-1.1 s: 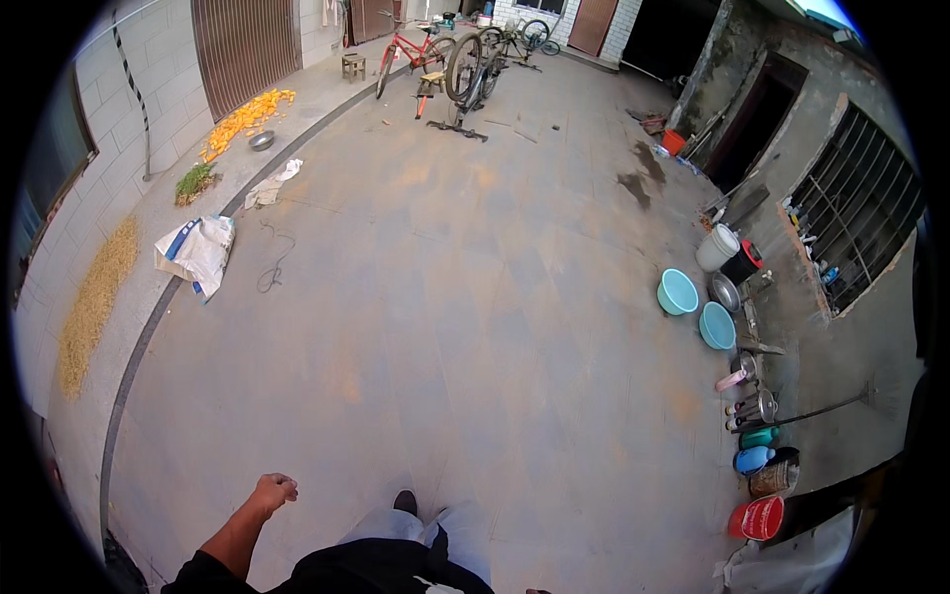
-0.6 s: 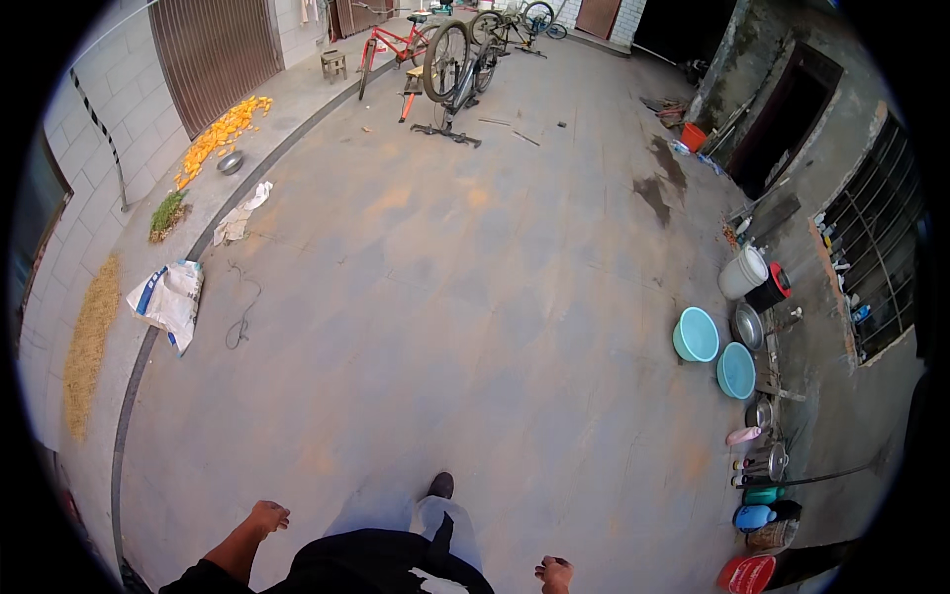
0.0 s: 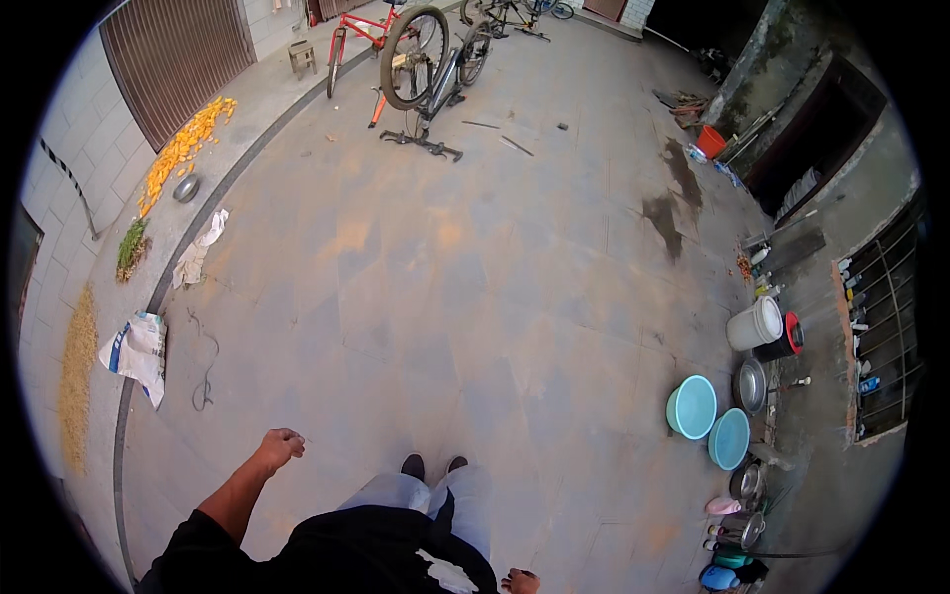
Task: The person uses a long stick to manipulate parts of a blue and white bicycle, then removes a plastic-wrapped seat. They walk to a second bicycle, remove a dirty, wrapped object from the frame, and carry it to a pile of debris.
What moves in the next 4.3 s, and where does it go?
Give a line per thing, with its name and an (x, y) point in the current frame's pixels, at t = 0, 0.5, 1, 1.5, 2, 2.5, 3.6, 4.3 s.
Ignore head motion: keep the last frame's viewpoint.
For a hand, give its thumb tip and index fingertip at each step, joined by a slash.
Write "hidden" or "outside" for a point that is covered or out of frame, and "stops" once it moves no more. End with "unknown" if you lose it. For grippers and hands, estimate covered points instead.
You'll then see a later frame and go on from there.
left hand: (301, 441)/(301, 442) (368, 337)/(364, 345) (444, 186)/(439, 196) (474, 144)/(471, 152) (487, 118)/(485, 125) (493, 81)/(493, 87) (501, 22)/(511, 29) (521, 58)/(519, 64)
right hand: (512, 569)/(512, 572) (622, 381)/(621, 384) (619, 300)/(619, 304) (628, 204)/(629, 208) (618, 135)/(619, 139) (612, 114)/(613, 116) (591, 65)/(594, 73) (606, 81)/(608, 85)

